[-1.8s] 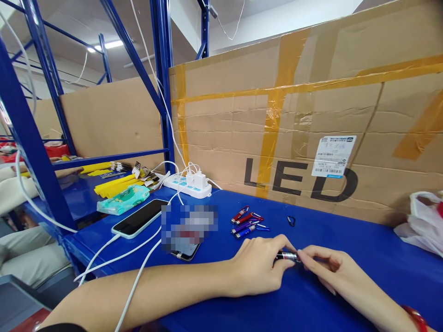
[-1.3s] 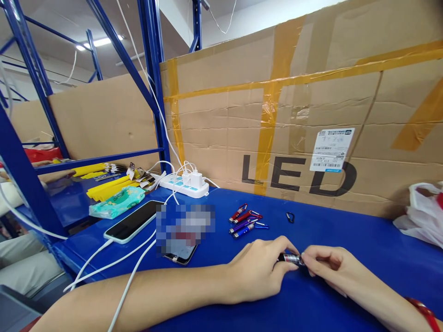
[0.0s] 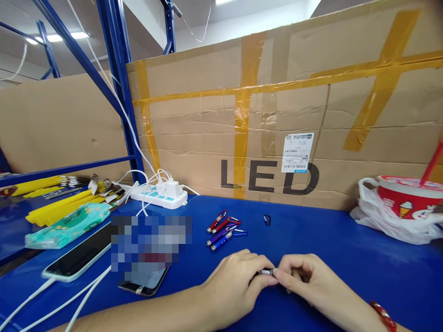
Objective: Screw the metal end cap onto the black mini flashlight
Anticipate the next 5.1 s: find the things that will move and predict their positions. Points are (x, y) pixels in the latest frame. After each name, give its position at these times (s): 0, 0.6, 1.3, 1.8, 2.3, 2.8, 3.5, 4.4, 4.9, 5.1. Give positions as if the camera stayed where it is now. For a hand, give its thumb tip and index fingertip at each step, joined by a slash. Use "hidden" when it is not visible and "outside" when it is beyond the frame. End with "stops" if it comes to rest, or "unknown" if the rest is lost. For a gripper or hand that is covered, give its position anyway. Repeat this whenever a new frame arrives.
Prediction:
right hand: (268, 271)/(286, 292) (269, 267)/(289, 297) (273, 267)/(271, 268) (272, 272)/(282, 283) stops

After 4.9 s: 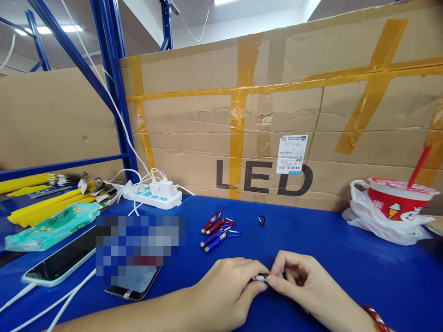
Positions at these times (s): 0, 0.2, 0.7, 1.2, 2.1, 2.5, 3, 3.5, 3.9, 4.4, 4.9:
black mini flashlight: (258, 278) (257, 277) (257, 278) (258, 278) (257, 279) (258, 279) (258, 278) (258, 276) (258, 271) (255, 268) (254, 267)
metal end cap with ring: (266, 279) (266, 278) (265, 278) (265, 279) (265, 279) (266, 279) (265, 278) (267, 276) (267, 272) (265, 268) (265, 267)
left hand: (262, 283)/(273, 287) (263, 283)/(272, 288) (262, 284)/(271, 287) (262, 284)/(272, 288) (263, 285)/(272, 289) (264, 284)/(272, 290) (263, 284)/(272, 290) (265, 282)/(272, 289) (262, 275)/(275, 277) (259, 272)/(267, 270) (260, 272)/(266, 269)
right hand: (262, 273)/(273, 286) (261, 273)/(273, 287) (261, 274)/(274, 287) (262, 275)/(274, 287) (260, 275)/(273, 287) (261, 277)/(274, 287) (261, 278)/(272, 287) (262, 273)/(271, 283) (263, 268)/(269, 277) (263, 266)/(265, 270) (263, 268)/(263, 268)

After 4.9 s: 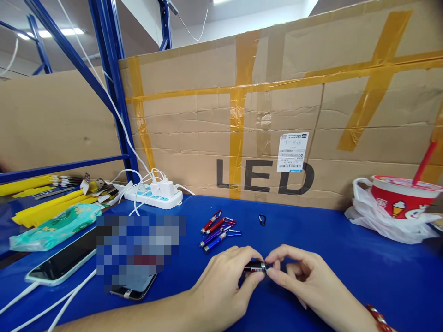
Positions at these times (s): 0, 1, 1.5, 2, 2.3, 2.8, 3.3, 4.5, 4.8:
black mini flashlight: (254, 267) (255, 267) (254, 267) (254, 268) (254, 269) (255, 274) (257, 274) (263, 291) (263, 283)
metal end cap with ring: (265, 267) (266, 268) (265, 267) (265, 268) (265, 269) (266, 276) (269, 274) (271, 292) (269, 284)
left hand: (260, 272)/(266, 269) (259, 271)/(265, 271) (260, 271)/(266, 271) (260, 273)/(266, 273) (260, 273)/(265, 275) (260, 280)/(265, 282) (265, 280)/(268, 281) (265, 298)/(266, 293) (264, 290)/(271, 290)
right hand: (263, 267)/(264, 267) (265, 267)/(261, 269) (263, 267)/(261, 271) (264, 269)/(263, 273) (263, 268)/(265, 276) (263, 271)/(270, 283) (264, 269)/(274, 284) (263, 291)/(279, 303) (260, 282)/(280, 303)

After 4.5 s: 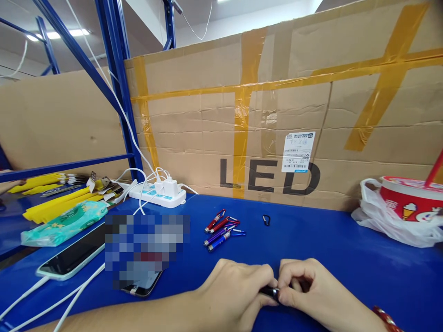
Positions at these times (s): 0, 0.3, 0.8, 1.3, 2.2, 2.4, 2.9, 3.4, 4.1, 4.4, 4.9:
black mini flashlight: (269, 291) (268, 283) (260, 272) (260, 272) (267, 278) (268, 278) (271, 278) (269, 274) stops
metal end cap with ring: (276, 292) (274, 284) (270, 273) (270, 272) (277, 283) (279, 281) (280, 280) (278, 275) stops
left hand: (270, 299)/(271, 294) (269, 290)/(276, 290) (266, 276)/(270, 276) (266, 279)/(268, 277) (265, 282)/(276, 287) (267, 286)/(279, 284) (264, 282)/(275, 287) (264, 279)/(274, 288) (264, 279)/(278, 285) stops
right hand: (268, 291)/(284, 304) (266, 282)/(285, 303) (268, 276)/(274, 276) (269, 274)/(268, 275) (268, 284)/(277, 286) (271, 281)/(280, 283) (272, 286)/(283, 283) (271, 272)/(275, 273) (272, 271)/(278, 276) stops

